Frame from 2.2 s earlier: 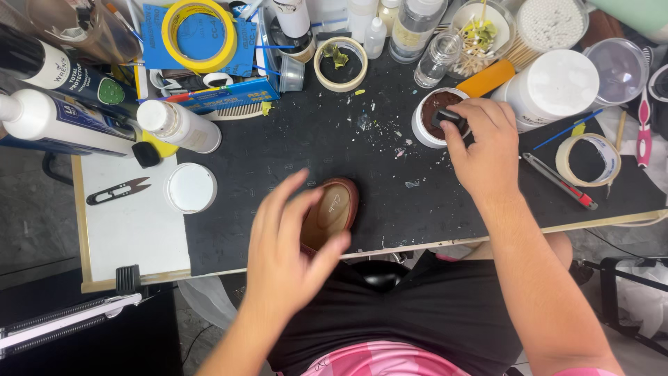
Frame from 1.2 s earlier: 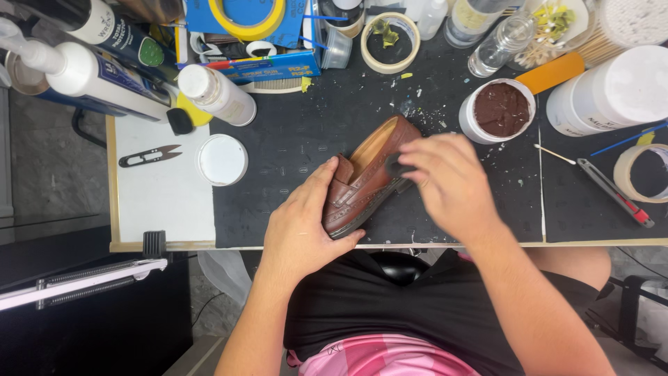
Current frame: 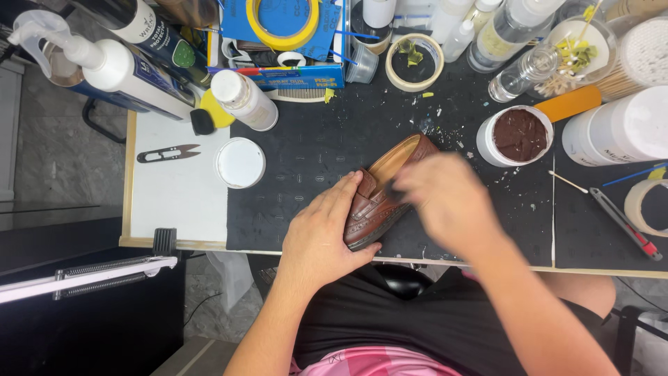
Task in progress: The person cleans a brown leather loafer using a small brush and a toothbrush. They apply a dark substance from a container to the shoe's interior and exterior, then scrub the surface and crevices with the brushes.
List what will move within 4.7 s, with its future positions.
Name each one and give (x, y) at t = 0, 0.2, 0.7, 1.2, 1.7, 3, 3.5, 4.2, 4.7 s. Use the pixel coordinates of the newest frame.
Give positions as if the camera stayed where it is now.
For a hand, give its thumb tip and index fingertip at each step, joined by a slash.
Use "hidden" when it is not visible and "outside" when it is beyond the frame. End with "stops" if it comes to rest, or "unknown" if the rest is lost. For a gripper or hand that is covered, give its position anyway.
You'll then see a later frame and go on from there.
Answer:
brown leather loafer: (371, 204) (369, 201) (372, 203) (367, 205) (369, 199) (371, 198) (368, 199) (358, 199) (357, 190)
small black applicator brush: (395, 189) (405, 180) (372, 216) (411, 192) (410, 192) (379, 218) (420, 185) (431, 174) (419, 183)
left hand: (376, 250)/(356, 170) (375, 250)/(354, 170) (378, 254)/(354, 168) (385, 257)/(376, 192) (393, 237)/(374, 191) (392, 234)/(375, 200) (394, 235)/(379, 201) (395, 223)/(400, 170) (398, 219)/(398, 172)
right hand: (409, 199)/(399, 187) (418, 191)/(407, 178) (398, 220)/(382, 210) (427, 194)/(416, 183) (426, 195)/(416, 185) (406, 219)/(393, 210) (439, 191)/(427, 181) (443, 179)/(436, 169) (429, 190)/(420, 178)

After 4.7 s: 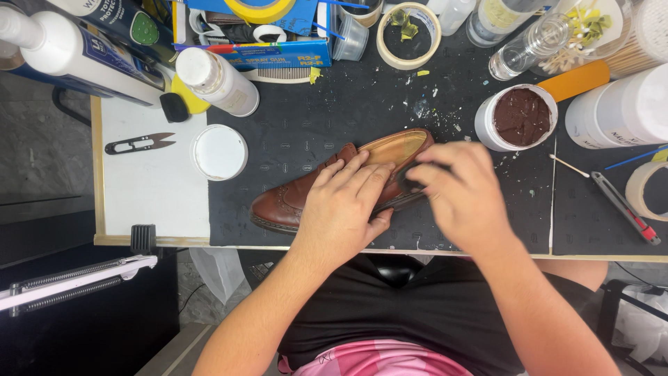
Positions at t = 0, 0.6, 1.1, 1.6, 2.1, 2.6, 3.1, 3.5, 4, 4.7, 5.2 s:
brown leather loafer: (344, 186) (341, 184) (341, 180) (344, 181) (338, 182) (342, 177) (347, 173) (344, 174) (347, 174) (356, 206) (356, 204)
small black applicator brush: (411, 178) (420, 171) (419, 168) (389, 195) (401, 175) (387, 182) (435, 135) (427, 152) (416, 177) (514, 122) (520, 119)
left hand: (389, 216)/(389, 165) (383, 217)/(382, 180) (383, 211)/(381, 173) (382, 219)/(387, 176) (379, 217)/(383, 177) (379, 215)/(386, 170) (380, 211)/(395, 163) (378, 207)/(391, 142) (381, 206)/(403, 143) (424, 218)/(411, 201) (431, 209)/(412, 199)
right hand: (422, 185)/(413, 173) (436, 178)/(426, 165) (429, 172)/(420, 163) (411, 193)/(400, 186) (408, 182)/(399, 177) (407, 184)/(395, 179) (440, 149)/(427, 144) (437, 161)/(426, 153) (433, 185)/(427, 176) (513, 130)/(521, 116) (522, 128)/(523, 119)

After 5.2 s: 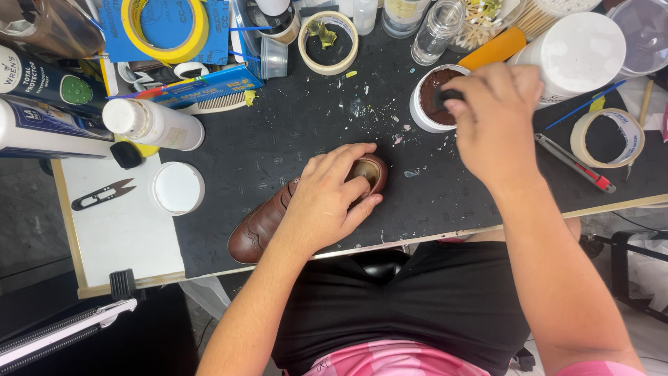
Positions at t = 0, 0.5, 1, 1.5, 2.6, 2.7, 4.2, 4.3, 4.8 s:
brown leather loafer: (308, 211) (298, 206) (303, 188) (303, 186) (300, 191) (300, 191) (303, 188) (301, 191) (296, 185)
small black applicator brush: (449, 97) (434, 161) (383, 160) (356, 177) (381, 163) (380, 164) (373, 162) (356, 176) (343, 178)
left hand: (381, 202)/(362, 196) (362, 178)/(344, 182) (362, 147)/(355, 156) (363, 145)/(363, 149) (359, 183)/(336, 167) (356, 184)/(334, 165) (358, 159)/(353, 152) (359, 159)/(353, 152) (353, 155)/(351, 151)
right hand: (453, 105)/(451, 96) (434, 164)/(433, 151) (395, 165)/(382, 157) (375, 186)/(360, 181) (388, 166)/(382, 159) (387, 167)/(381, 159) (382, 168)/(375, 156) (371, 183)/(358, 170) (356, 189)/(345, 178)

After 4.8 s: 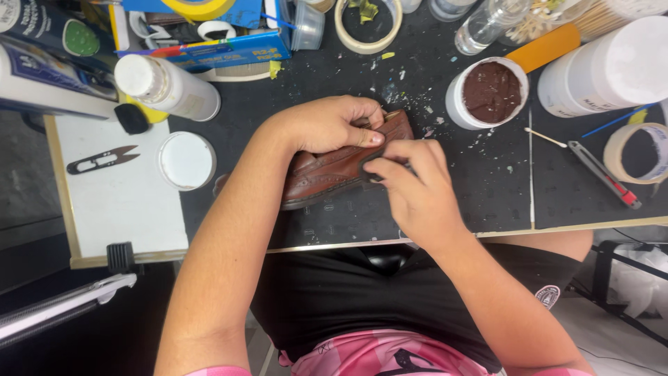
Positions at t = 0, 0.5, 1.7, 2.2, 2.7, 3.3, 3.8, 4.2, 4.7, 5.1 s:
brown leather loafer: (316, 167) (321, 182) (322, 183) (326, 182) (317, 177) (315, 168) (319, 164) (310, 164) stops
small black applicator brush: (374, 165) (506, 170) (452, 168) stops
pink and white toothbrush: hidden hidden outside outside outside (556, 136) (535, 155) (433, 161) (451, 152) (448, 154)
left hand: (381, 142)/(377, 138) (394, 163)/(377, 144) (382, 153)/(368, 137) (365, 157)/(369, 140) (366, 142)/(371, 131) (370, 141)/(376, 130) (374, 132)/(378, 127) stops
right hand: (383, 178)/(375, 166) (499, 173)/(521, 159) (610, 162)/(619, 164) outside outside (559, 155)/(558, 147) (529, 170)/(544, 163) (448, 171)/(437, 156) (467, 158)/(457, 144) (467, 157)/(455, 145)

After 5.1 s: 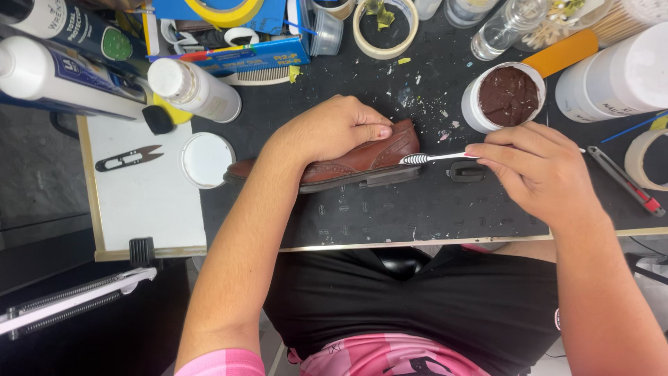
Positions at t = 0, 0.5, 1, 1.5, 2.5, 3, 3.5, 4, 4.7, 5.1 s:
brown leather loafer: (326, 164) (326, 165) (324, 164) (322, 164) (331, 168) (334, 175) stops
pink and white toothbrush: (463, 156) (433, 161) (446, 156) (466, 151) (461, 188) (414, 209) (474, 166) (463, 130) (458, 145) (455, 138)
left hand: (390, 133)/(393, 130) (391, 133)/(394, 131) (386, 132)/(388, 129) (382, 131)/(384, 125) (354, 206)/(319, 129) (357, 211)/(309, 134) (355, 212)/(304, 132) (356, 214)/(296, 132) (358, 219)/(295, 132) (360, 219)/(295, 130)
right hand: (480, 160)/(469, 148) (455, 167)/(439, 158) (464, 161)/(451, 152) (476, 156)/(465, 144) (465, 207)/(472, 190) (416, 226)/(421, 213) (399, 207)/(453, 169) (403, 155)/(428, 138) (391, 167)/(424, 141) (410, 160)/(428, 141)

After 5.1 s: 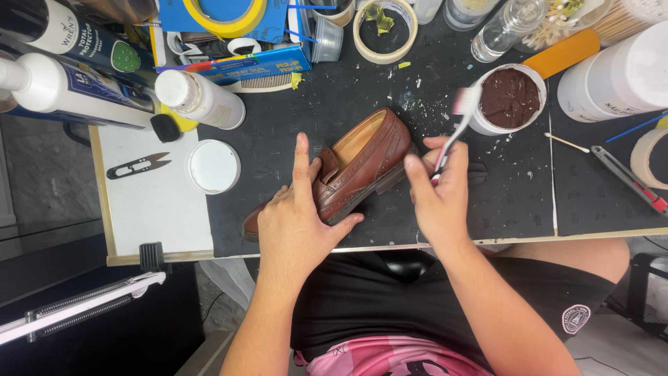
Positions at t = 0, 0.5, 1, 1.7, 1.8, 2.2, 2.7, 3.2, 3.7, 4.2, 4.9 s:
pink and white toothbrush: (452, 139) (394, 201) (547, 132) (462, 171) (434, 177) (433, 161) (419, 173) (410, 181) (401, 191) (379, 209) (374, 208)
right hand: (410, 162)/(427, 143) (404, 210)/(408, 191) (549, 152)/(555, 127) (465, 190)/(465, 166) (439, 196)/(437, 171) (437, 174)/(438, 149) (425, 188)/(425, 166) (417, 198)/(417, 176) (406, 204)/(405, 184) (385, 223)/(385, 207) (381, 227)/(380, 204)

